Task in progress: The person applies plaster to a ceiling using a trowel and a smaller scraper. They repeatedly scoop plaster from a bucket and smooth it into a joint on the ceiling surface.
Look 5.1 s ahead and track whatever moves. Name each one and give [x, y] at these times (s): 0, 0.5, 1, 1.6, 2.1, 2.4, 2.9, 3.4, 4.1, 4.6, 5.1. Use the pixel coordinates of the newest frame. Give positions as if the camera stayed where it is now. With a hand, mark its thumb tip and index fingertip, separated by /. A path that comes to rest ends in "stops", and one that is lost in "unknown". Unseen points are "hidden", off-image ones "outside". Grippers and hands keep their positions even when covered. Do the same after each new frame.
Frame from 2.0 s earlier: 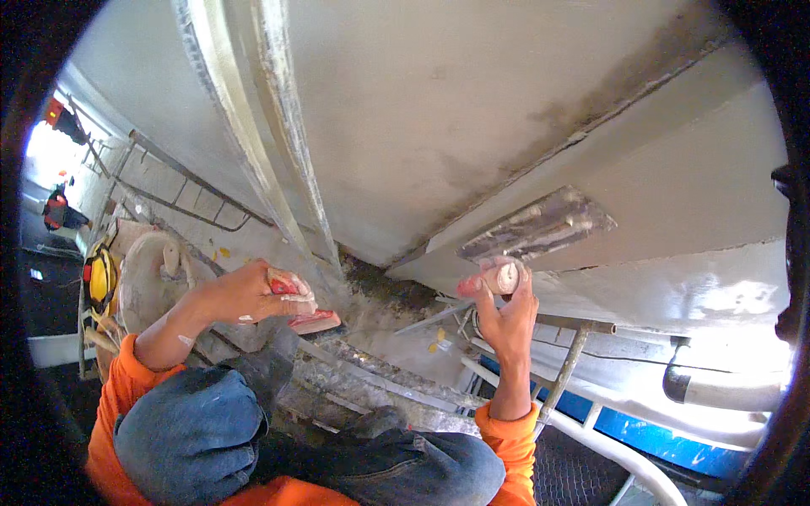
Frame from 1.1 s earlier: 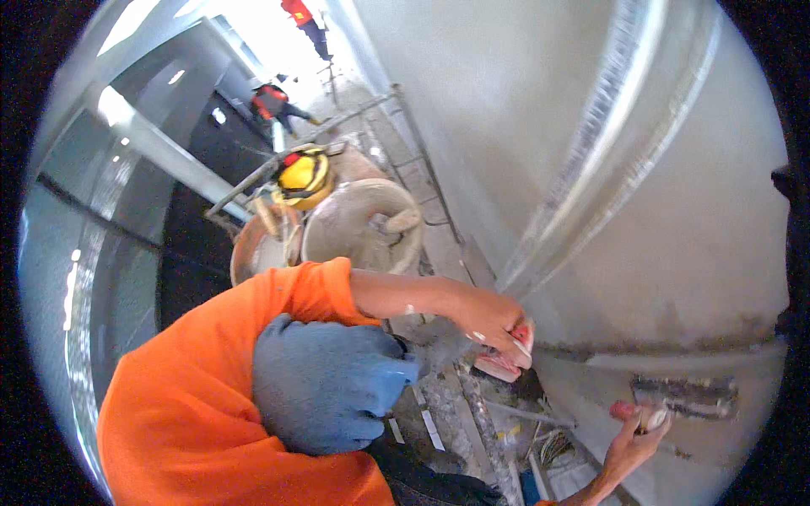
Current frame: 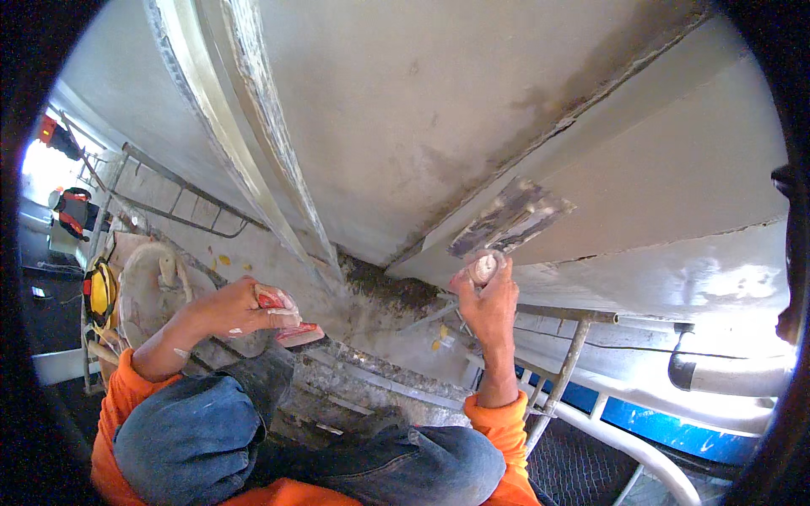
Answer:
steel finishing trowel with red handle: [509, 225] [542, 207] [544, 205] [551, 203] [501, 250] [515, 227] [513, 234] [476, 270] [504, 229] [497, 247] [470, 267]
paintbrush with red handle: [291, 323] [293, 324] [293, 324] [291, 324] [283, 329] [285, 328] [283, 331] [287, 330] [283, 335] stops
left hand: [290, 323]/[293, 318] [292, 325]/[295, 320] [293, 326]/[296, 320] [291, 326]/[291, 321] [282, 331]/[284, 326] [286, 329]/[287, 327] [284, 333]/[287, 328] [299, 328]/[295, 328] [284, 335]/[286, 328] [283, 337]/[284, 334] [280, 336]/[281, 333]
right hand: [465, 274]/[481, 259] [486, 268]/[509, 250] [486, 272]/[509, 253] [492, 270]/[515, 249] [463, 294]/[479, 277] [473, 276]/[491, 260] [466, 285]/[483, 269] [455, 304]/[467, 290] [463, 274]/[483, 261] [458, 286]/[480, 274] [447, 297]/[462, 289]

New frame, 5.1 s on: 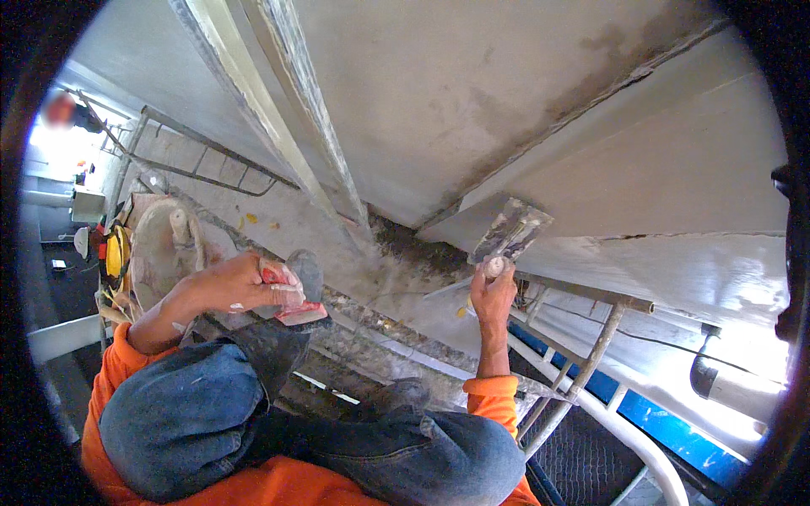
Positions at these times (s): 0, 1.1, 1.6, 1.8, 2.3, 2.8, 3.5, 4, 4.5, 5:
steel finishing trowel with red handle: [510, 234] [510, 220] [520, 230] [541, 245] [733, 250] hidden hidden hidden hidden hidden
paintbrush with red handle: [294, 299] [296, 299] [296, 297] [307, 288] [338, 279] [335, 276] [339, 270] [341, 268] [338, 268] [334, 275]
left hand: [293, 300]/[295, 296] [300, 302]/[303, 294] [296, 296]/[297, 292] [309, 286]/[312, 285] [344, 275]/[343, 273] [341, 268]/[344, 268] [338, 259]/[339, 264] [342, 260]/[344, 265] [341, 259]/[344, 262] [336, 263]/[336, 267]
right hand: [482, 265]/[499, 258] [480, 252]/[499, 242] [486, 262]/[506, 252] [499, 274]/[525, 262] [675, 387]/[667, 335] [791, 224]/[774, 192] unknown

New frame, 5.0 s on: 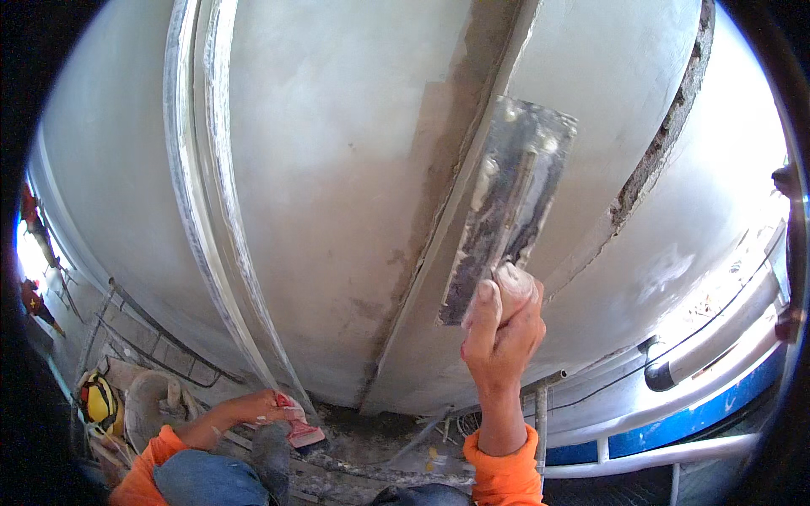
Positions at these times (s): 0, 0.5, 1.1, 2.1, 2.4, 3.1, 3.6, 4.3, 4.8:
steel finishing trowel with red handle: [506, 215] [446, 315] [445, 434] [605, 79] [553, 165] [595, 294] [593, 350] [612, 356] outside
paintbrush with red handle: [299, 425] [293, 428] [281, 412] [414, 419] [399, 393] [360, 368] [400, 403] [452, 412] [383, 371]
left hand: [299, 416]/[299, 421] [296, 420]/[293, 423] [278, 402]/[277, 404] [422, 423]/[427, 413] [407, 399]/[416, 391] [348, 359]/[354, 361] [386, 431]/[391, 429] [450, 422]/[454, 418] [377, 377]/[375, 376]
right hand: [489, 288]/[502, 279] [426, 359]/[447, 348] [424, 460]/[443, 457] [623, 112]/[607, 129] [550, 224]/[549, 231] [605, 333]/[592, 326] [628, 364]/[599, 359] [653, 374]/[617, 372] outside/[667, 10]

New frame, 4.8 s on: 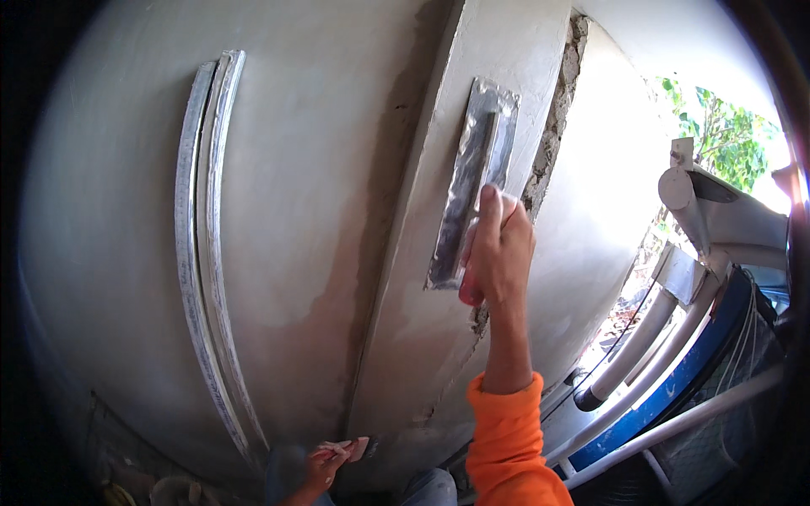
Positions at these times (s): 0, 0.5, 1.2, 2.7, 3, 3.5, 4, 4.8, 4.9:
steel finishing trowel with red handle: [475, 187] [496, 163] [484, 245] [496, 197] [458, 284] [466, 212] [445, 255] [495, 144] [508, 83]
paintbrush with red handle: [348, 450] [342, 460] [330, 441] [324, 453] [327, 458] [322, 455] [313, 453] [309, 449] [315, 452]
left hand: [345, 455]/[344, 454] [338, 462]/[335, 461] [323, 446]/[317, 443] [318, 456]/[314, 456] [322, 459]/[318, 457] [315, 456]/[311, 455] [307, 455]/[304, 454] [301, 452]/[296, 449] [305, 455]/[304, 453]
right hand: [486, 197]/[484, 220] [523, 163]/[509, 197] [490, 270]/[489, 281] [518, 208]/[509, 236] [461, 302]/[463, 314] [481, 228]/[483, 245] [451, 273]/[460, 287] [515, 141]/[516, 171] [537, 56]/[527, 96]

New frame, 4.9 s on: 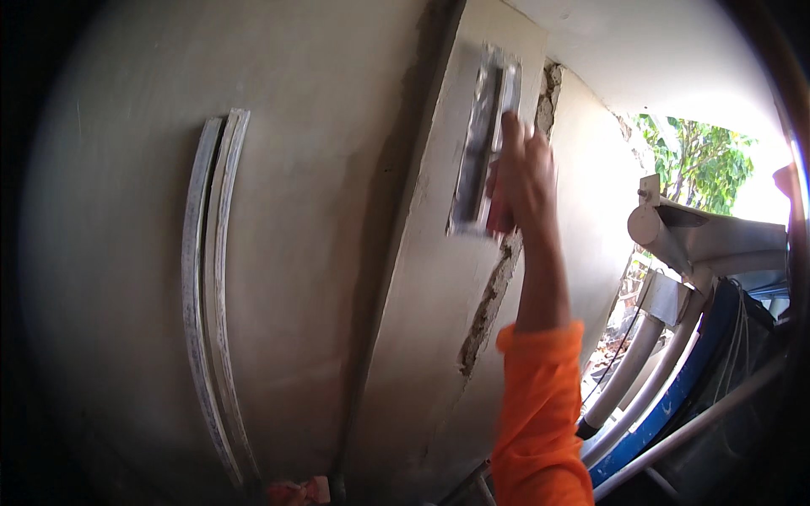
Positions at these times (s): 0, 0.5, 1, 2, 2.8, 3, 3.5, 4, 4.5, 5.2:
steel finishing trowel with red handle: [485, 144] [484, 236] [483, 229] [498, 184] [516, 276] [503, 103] [474, 216] [479, 213] [506, 94] [490, 225]
paintbrush with red handle: [311, 490] [315, 480] [315, 485] [303, 478] [404, 467] [372, 467] [321, 480] stops
left hand: [302, 492]/[301, 491] [306, 481]/[306, 483] [307, 487]/[306, 486] [293, 480]/[285, 475] [390, 500]/[400, 504] [367, 492]/[373, 494] [331, 490]/[334, 487] [330, 491]/[334, 485] [321, 493]/[330, 482] [312, 489]/[315, 483]
right hand: [510, 118]/[502, 155] [510, 199]/[507, 238] [506, 186]/[504, 219] [518, 157]/[517, 186] [564, 258]/[525, 287] [529, 72]/[517, 106] [505, 180]/[498, 211] [501, 190]/[503, 221] [527, 59]/[522, 97] [508, 220]/[511, 246]

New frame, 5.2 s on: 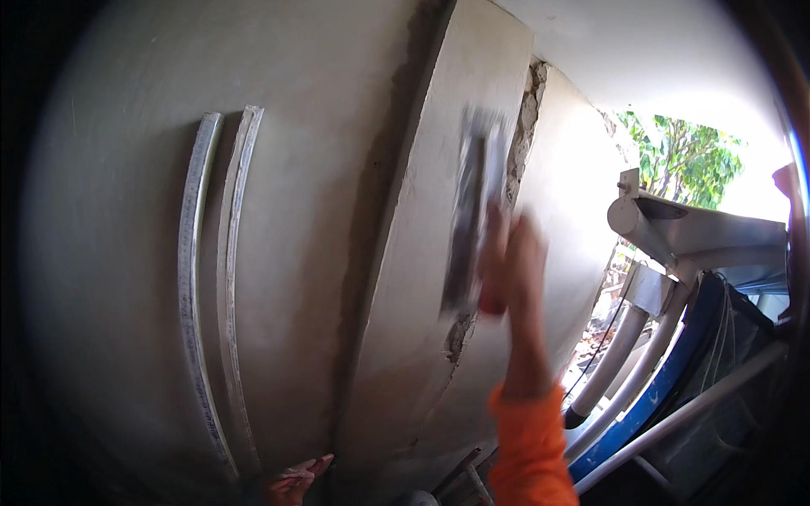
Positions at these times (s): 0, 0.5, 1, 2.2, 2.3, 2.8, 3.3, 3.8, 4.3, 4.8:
steel finishing trowel with red handle: [475, 215] [422, 330] [473, 259] [432, 374] [472, 293] [455, 298] [430, 390] [470, 280] [393, 446] [440, 365]
paintbrush with red handle: [313, 468] [301, 472] [302, 468] [292, 472] [295, 474] [299, 470] [307, 471] [309, 469] [296, 473] [286, 478]
left hand: [308, 477]/[310, 471] [298, 479]/[299, 476] [296, 474]/[295, 470] [288, 479]/[285, 473] [292, 481]/[289, 476] [295, 479]/[292, 475] [303, 479]/[303, 476] [306, 477]/[305, 474] [288, 483]/[283, 478] [275, 486]/[267, 476]
right hand: [492, 211]/[494, 235] [425, 350]/[432, 348] [480, 274]/[477, 278] [436, 388]/[447, 386] [480, 316]/[481, 321] [460, 314]/[464, 324] [427, 414]/[439, 412] [481, 278]/[486, 296] [392, 464]/[407, 463] [440, 387]/[451, 388]

